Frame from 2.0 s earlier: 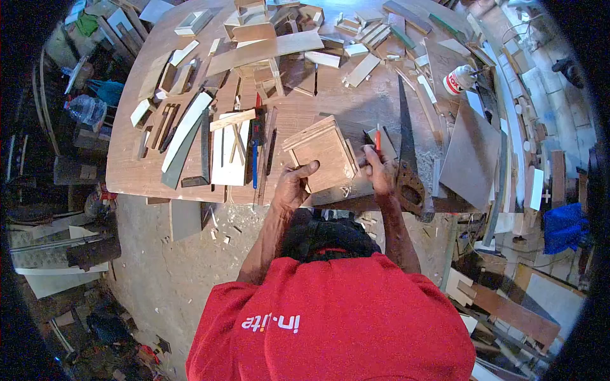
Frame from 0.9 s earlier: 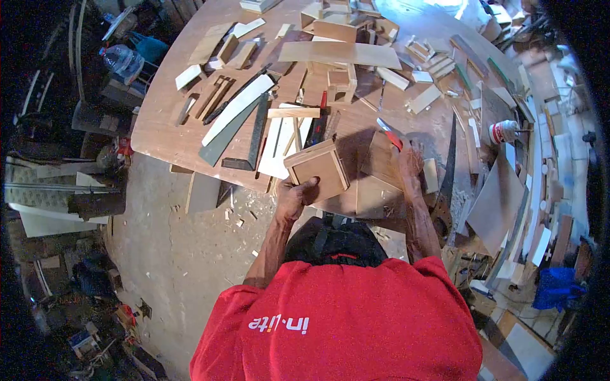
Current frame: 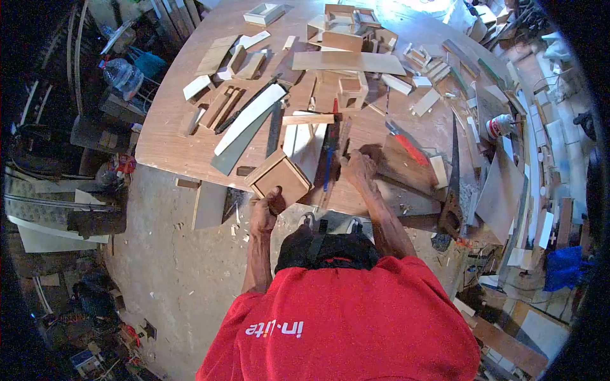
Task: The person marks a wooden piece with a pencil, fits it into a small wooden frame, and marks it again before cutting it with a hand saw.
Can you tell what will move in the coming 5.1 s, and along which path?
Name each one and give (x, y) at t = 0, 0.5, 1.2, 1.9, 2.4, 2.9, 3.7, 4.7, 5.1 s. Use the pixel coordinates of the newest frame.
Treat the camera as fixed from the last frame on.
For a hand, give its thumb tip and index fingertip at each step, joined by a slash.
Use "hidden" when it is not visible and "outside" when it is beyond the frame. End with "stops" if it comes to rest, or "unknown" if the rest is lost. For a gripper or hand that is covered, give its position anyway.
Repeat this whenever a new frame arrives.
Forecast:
small wooden frame with plywood panel: (280, 182) (262, 171) (368, 185) (372, 190) stops
dark pencil: (345, 149) (345, 152) (439, 212) (417, 211) (418, 206) (425, 216) (416, 224) (416, 212) (411, 212)
left hand: (277, 189)/(275, 185) (258, 180)/(258, 175) (365, 192)/(366, 182) (369, 195)/(368, 190) (366, 194)/(366, 191) stops
right hand: (343, 158)/(352, 157) (345, 163)/(353, 160) (440, 207)/(430, 205) (409, 204)/(405, 201) (408, 200)/(403, 199) (417, 209)/(411, 208) (407, 217)/(403, 216) (406, 205)/(405, 202) (401, 205)/(400, 202)

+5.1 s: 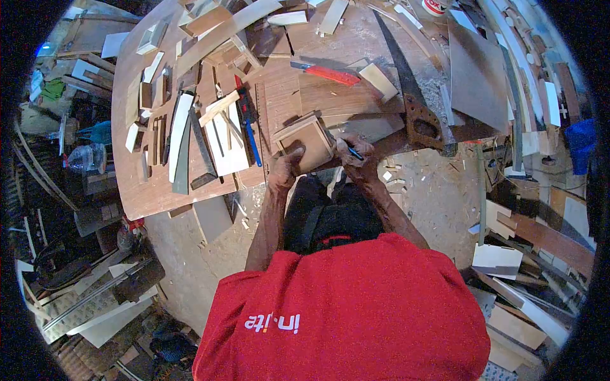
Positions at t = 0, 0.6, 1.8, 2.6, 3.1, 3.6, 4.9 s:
small wooden frame with plywood panel: (305, 143) (303, 143) (307, 118) (281, 120) (290, 111) (321, 103) (334, 88)
dark pencil: (349, 149) (355, 187) (368, 125) (353, 139) (370, 117) (379, 86) (391, 82)
left hand: (299, 147)/(302, 141) (299, 149)/(300, 141) (310, 134)/(310, 125) (279, 136)/(287, 123) (288, 131)/(284, 112) (311, 113)/(310, 101) (301, 100)/(307, 90)
right hand: (339, 143)/(339, 140) (347, 180)/(346, 171) (343, 113)/(343, 119) (322, 136)/(329, 116) (344, 100)/(339, 93) (348, 86)/(351, 92) (362, 76)/(366, 85)

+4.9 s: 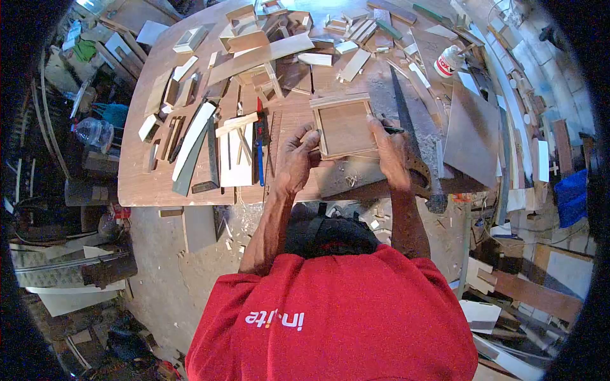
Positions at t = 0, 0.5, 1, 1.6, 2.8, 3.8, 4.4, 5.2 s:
small wooden frame with plywood panel: (344, 127) (345, 128) (346, 129) (346, 128) (346, 128) (344, 131) (368, 121) (372, 120)
dark pencil: (392, 130) (392, 130) (389, 130) (389, 131) (387, 131) (387, 133) (408, 133) hidden
thin rectangular plywood piece: hidden hidden hidden hidden hidden hidden (339, 145) (318, 125)
left hand: (316, 131)/(322, 124) (319, 138)/(319, 125) (324, 144)/(323, 126) (325, 144)/(323, 127) (326, 148)/(323, 128) (325, 149)/(322, 128) (319, 147)/(319, 143) (297, 146)/(302, 139)
right hand: (369, 121)/(371, 130) (370, 120)/(371, 130) (371, 122)/(372, 127) (374, 120)/(373, 130) (370, 123)/(370, 126) (372, 122)/(369, 133) (393, 119)/(398, 126) (395, 130)/(387, 125)

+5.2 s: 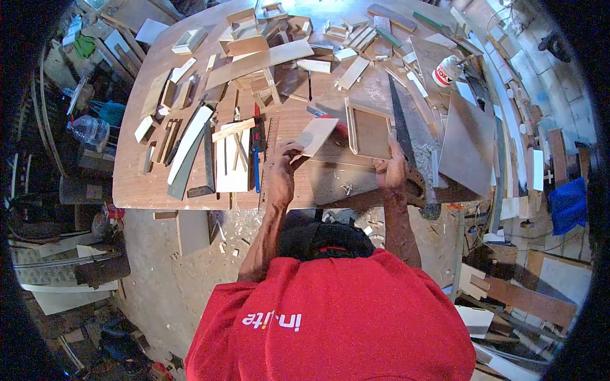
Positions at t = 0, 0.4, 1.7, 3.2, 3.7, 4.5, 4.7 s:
small wooden frame with plywood panel: (369, 130) (372, 133) (374, 134) (336, 130) (347, 126) (322, 143) (318, 145)
thin rectangular plywood piece: (316, 136) (316, 142) (310, 153) (285, 146) (294, 143) (289, 143) (289, 142)
left hand: (295, 155)/(299, 149) (307, 162)/(290, 134) (287, 161)/(290, 149) (272, 150)/(271, 139) (280, 151)/(285, 142) (290, 157)/(298, 145) (296, 157)/(303, 148)
right hand: (392, 141)/(384, 136) (395, 139)/(386, 137) (398, 150)/(391, 141) (362, 144)/(350, 136) (370, 141)/(363, 136) (346, 148)/(351, 146) (341, 153)/(348, 148)

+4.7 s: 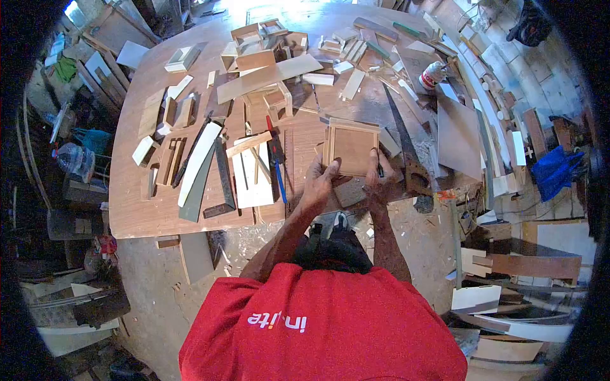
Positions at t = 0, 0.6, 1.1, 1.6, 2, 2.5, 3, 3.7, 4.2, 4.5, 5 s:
dark pencil: (379, 169) (381, 169) (383, 169) (383, 166) (383, 164) (386, 169) (391, 172) (389, 170) (386, 172) (379, 173) (380, 176)
left hand: (336, 160)/(338, 152) (339, 162)/(341, 149) (342, 163)/(346, 150) (328, 156)/(332, 145) (332, 158)/(332, 142) (337, 159)/(332, 140) (335, 155)/(335, 142) (330, 154)/(334, 147) stops
right hand: (374, 153)/(375, 149) (378, 154)/(381, 142) (379, 155)/(384, 144) (417, 158)/(404, 152) (374, 155)/(376, 144) (380, 159)/(382, 147) (380, 160)/(384, 149) (379, 160)/(382, 150) (375, 158)/(379, 146) (362, 170)/(366, 154) (364, 173)/(368, 159)

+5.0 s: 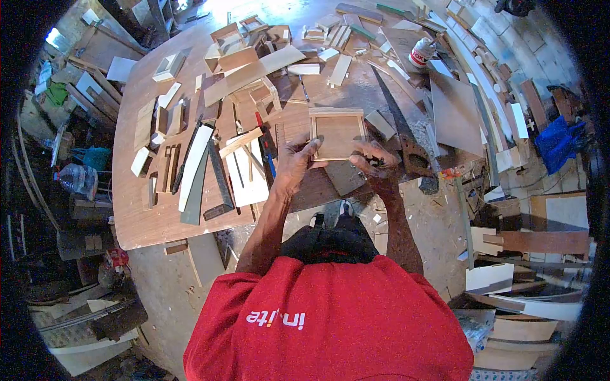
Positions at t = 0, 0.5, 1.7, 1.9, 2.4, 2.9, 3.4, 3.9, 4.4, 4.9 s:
small wooden frame with plywood panel: (337, 135) (340, 136) (354, 136) (355, 137) (357, 137) (337, 144) (332, 143) (325, 148) (323, 144) (313, 142)
dark pencil: (371, 160) (372, 161) (386, 158) (386, 159) (386, 160) (382, 158) (378, 155) (374, 152) (361, 154) (366, 168)
thin rectangular plywood piece: hidden hidden (322, 131) (323, 132) (323, 132) (367, 144) (364, 143) hidden hidden hidden
left hand: (319, 141)/(322, 138) (321, 140)/(324, 136) (324, 143)/(336, 146) (327, 147)/(336, 146) (323, 149)/(338, 149) (336, 151)/(334, 143) (331, 150)/(328, 143) (327, 159)/(321, 145) (319, 145)/(322, 138) (311, 146)/(314, 139)
right hand: (354, 158)/(357, 144) (356, 160)/(358, 147) (371, 149)/(368, 145) (372, 151)/(368, 147) (371, 153)/(372, 148) (354, 157)/(356, 151) (387, 145)/(366, 149) (357, 148)/(356, 151) (344, 149)/(340, 144) (350, 161)/(343, 159)

